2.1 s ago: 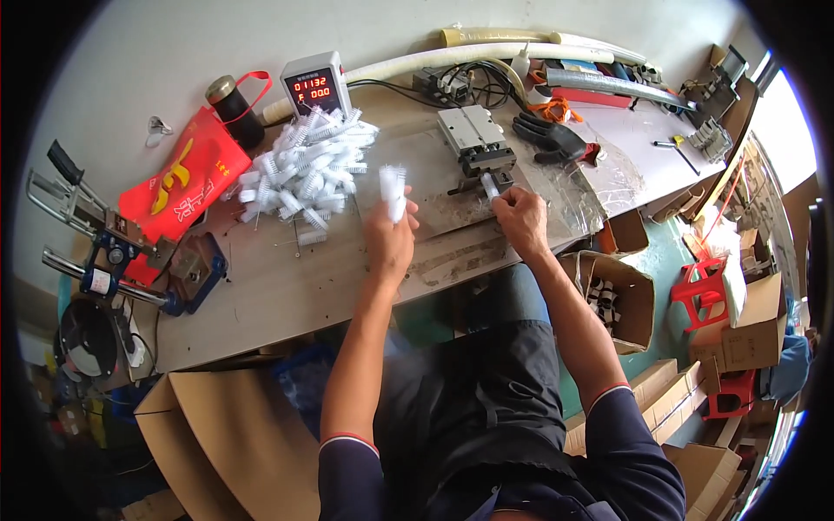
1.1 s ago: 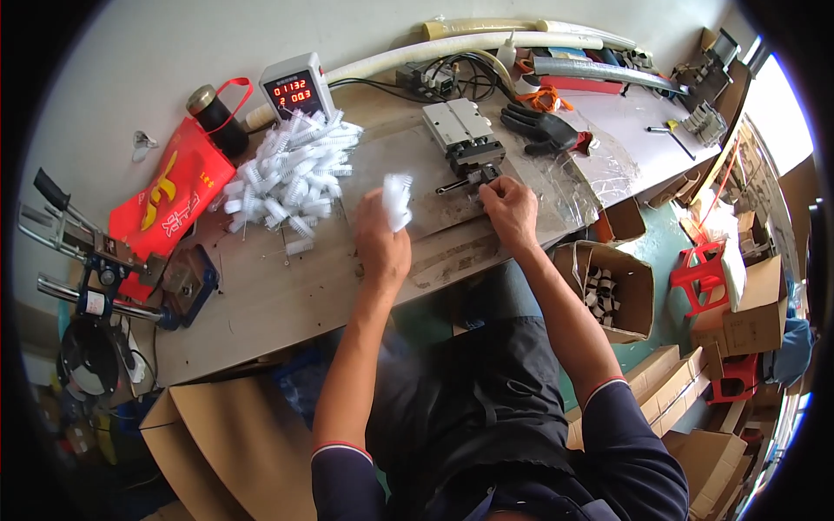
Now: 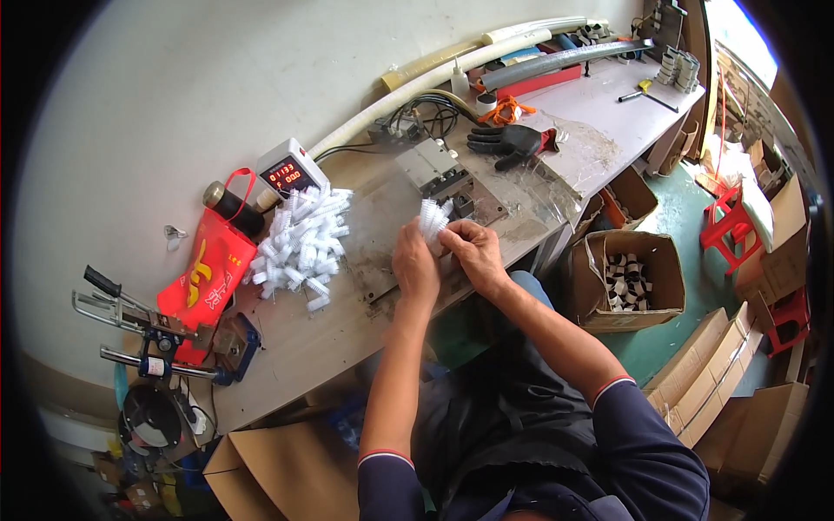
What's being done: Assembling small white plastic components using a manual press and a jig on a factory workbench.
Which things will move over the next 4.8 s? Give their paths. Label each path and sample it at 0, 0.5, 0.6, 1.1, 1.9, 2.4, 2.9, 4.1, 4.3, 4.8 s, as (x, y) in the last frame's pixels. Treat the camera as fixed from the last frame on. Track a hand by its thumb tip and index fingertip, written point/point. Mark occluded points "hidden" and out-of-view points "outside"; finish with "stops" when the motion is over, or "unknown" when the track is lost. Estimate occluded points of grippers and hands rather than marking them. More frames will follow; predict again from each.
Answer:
bunch of small white brushes: (433, 219) (443, 218) (439, 220) (364, 220) (381, 219) (393, 219) (436, 208) (429, 199) (373, 212) (380, 206)
small white brush: hidden (458, 210) (483, 196) (459, 227) (459, 208) (462, 205) hidden hidden hidden hidden
small white brush: hidden hidden hidden hidden hidden hidden hidden (459, 177) (451, 194) (459, 216)
left hand: (430, 236)/(422, 218) (433, 241)/(425, 223) (428, 241)/(421, 223) (377, 234)/(383, 229) (388, 239)/(386, 232) (394, 241)/(386, 230) (426, 230)/(420, 219) (424, 227)/(419, 213) (383, 237)/(376, 224) (388, 228)/(393, 225)
right hand: (440, 232)/(441, 240) (451, 223)/(452, 232) (474, 202)/(471, 209) (471, 241)/(475, 233) (470, 219)/(479, 214) (468, 214)/(477, 213) (461, 212)/(469, 213) (452, 193)/(452, 197) (459, 212)/(461, 213) (469, 231)/(474, 231)

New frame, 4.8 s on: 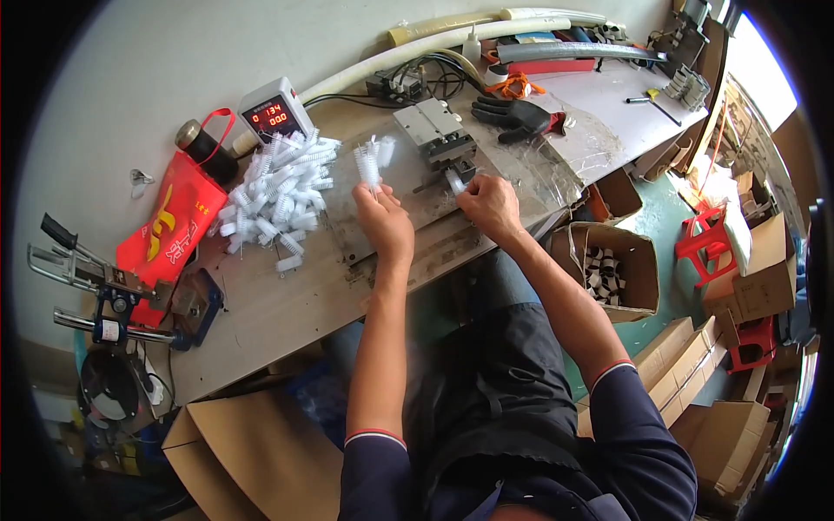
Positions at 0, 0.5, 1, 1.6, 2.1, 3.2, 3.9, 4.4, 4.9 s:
bunch of small white brushes: (371, 160) (375, 163) (425, 165) (447, 172) (437, 164) (390, 152) (429, 163) (441, 158) (450, 159)
small white brush: hidden hidden hidden hidden (479, 153) (454, 175) hidden hidden hidden
left hand: (378, 185)/(383, 182) (380, 183)/(381, 181) (413, 190)/(410, 181) (426, 188)/(420, 182) (422, 187)/(415, 179) (381, 184)/(393, 179) (407, 185)/(411, 182) (420, 184)/(419, 177) (436, 190)/(431, 185)
right hand: (463, 199)/(468, 200) (461, 192)/(466, 193) (459, 183)/(465, 186) (443, 197)/(449, 198) (463, 167)/(460, 177) (461, 186)/(462, 189) (454, 184)/(461, 190) (452, 184)/(456, 188) (427, 176)/(432, 175)

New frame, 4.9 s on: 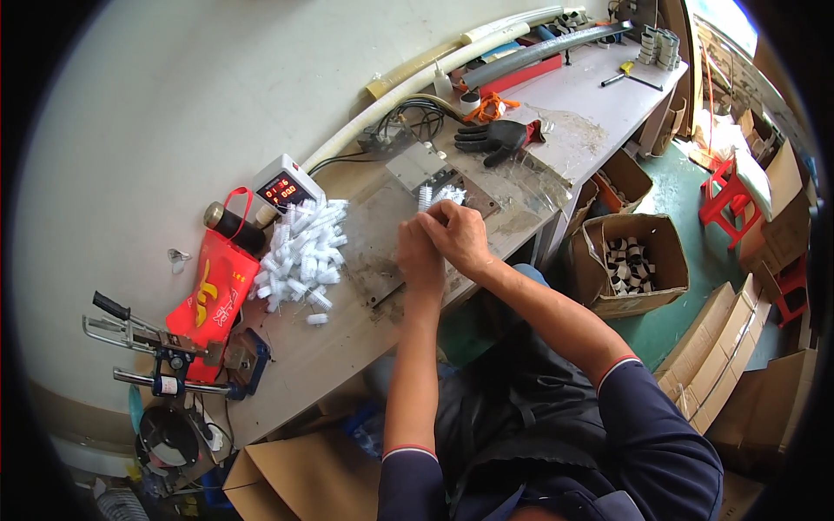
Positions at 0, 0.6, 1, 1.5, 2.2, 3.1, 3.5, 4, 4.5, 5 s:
bunch of small white brushes: (440, 197) (439, 193) (372, 205) (413, 210) (403, 202) (402, 203) (395, 205) (393, 215) (395, 211) (409, 208)
left hand: (435, 227)/(429, 224) (432, 230)/(426, 216) (375, 238)/(377, 227) (394, 228)/(389, 221) (399, 230)/(398, 230) (396, 231)/(395, 231) (392, 235)/(396, 233) (391, 241)/(403, 237) (393, 238)/(400, 236) (400, 234)/(400, 230)
right hand: (419, 218)/(425, 215) (424, 211)/(431, 218) (463, 214)/(467, 213) (459, 220)/(466, 215) (458, 216)/(465, 214) (463, 214)/(471, 213) stops

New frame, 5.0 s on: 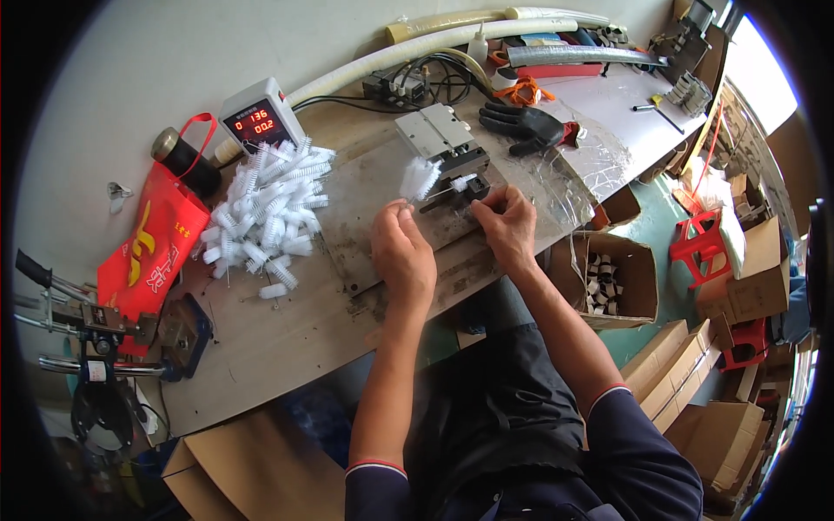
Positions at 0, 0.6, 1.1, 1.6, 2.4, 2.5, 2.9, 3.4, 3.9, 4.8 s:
bunch of small white brushes: (418, 180) (416, 162) (395, 187) (424, 215) (181, 456) (179, 461) hidden hidden hidden hidden
small white brush: (463, 184) (460, 181) (433, 198) (453, 221) (468, 210) (467, 210) (374, 316) (316, 393) (225, 393) (177, 320)
left hand: (400, 210)/(399, 204) (409, 195)/(411, 195) (386, 219)/(391, 216) (410, 243)/(412, 236) (205, 471)/(211, 463) (203, 480)/(207, 472) (246, 460)/(242, 453) (314, 403)/(330, 406) (235, 400)/(236, 389) (182, 325)/(185, 315)
right hand: (476, 205)/(485, 208) (474, 205)/(482, 207) (471, 206)/(469, 193) (468, 220)/(462, 210) (472, 210)/(467, 202) (474, 208)/(469, 201) (386, 310)/(375, 308) (321, 382)/(312, 384) (237, 324)/(223, 308) unknown

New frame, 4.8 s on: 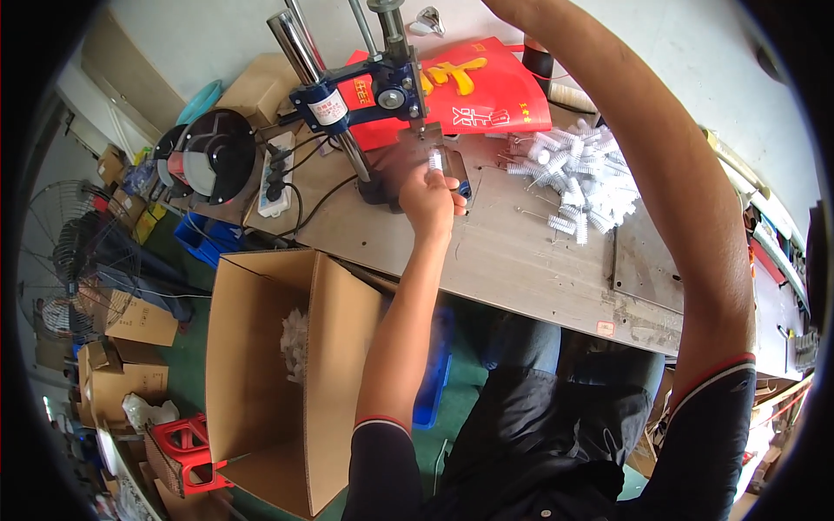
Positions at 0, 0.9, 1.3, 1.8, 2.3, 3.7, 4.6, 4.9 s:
small white brush: (435, 160) (419, 163) (426, 162) (426, 162) (429, 164) (420, 175) hidden hidden
manual press lever with black grip: hidden outside (491, 41) (480, 78) (479, 89) (498, 96) outside outside
left hand: (441, 169)/(444, 164) (424, 168)/(431, 173) (429, 169)/(436, 174) (426, 167)/(434, 170) (432, 168)/(439, 168) (417, 185)/(424, 182) (301, 305)/(298, 292) (528, 230)/(536, 205)
right hand: outside outside (491, 42)/(508, 43) (476, 77)/(496, 81) (480, 95)/(498, 94) (498, 108)/(514, 103) (645, 273)/(647, 270) (645, 281)/(647, 279)

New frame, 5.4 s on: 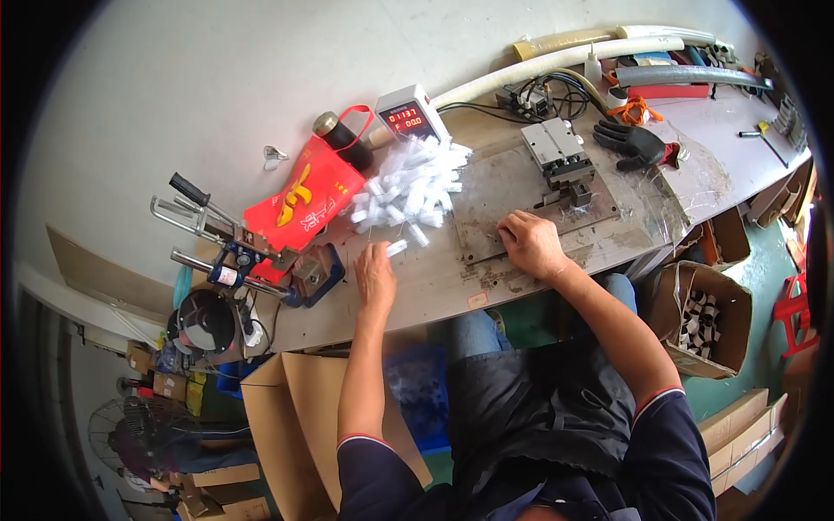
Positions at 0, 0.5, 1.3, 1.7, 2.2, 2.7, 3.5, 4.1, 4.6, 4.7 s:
few small white brushes: hidden (413, 234) (484, 216) (511, 221) (522, 220) (481, 183) (482, 183) (475, 186) (537, 194) (541, 194)
small white brush: hidden hidden hidden hidden (535, 219) (572, 204) (575, 195) (574, 199) hidden hidden
left hand: (386, 259)/(387, 244) (403, 236)/(412, 222) (495, 227)/(498, 223) (520, 233)/(527, 227) (530, 229)/(537, 229) (484, 192)/(487, 189) (487, 192)/(491, 188) (484, 193)/(488, 188) (531, 205)/(528, 196) (537, 206)/(534, 194)
right hand: (505, 232)/(505, 229) (502, 232)/(503, 229) (503, 234)/(501, 231) (533, 232)/(529, 233) (543, 236)/(544, 237) (580, 220)/(584, 223) (583, 209)/(588, 213) (578, 205)/(583, 210) (573, 204)/(580, 210) (571, 204)/(578, 210)

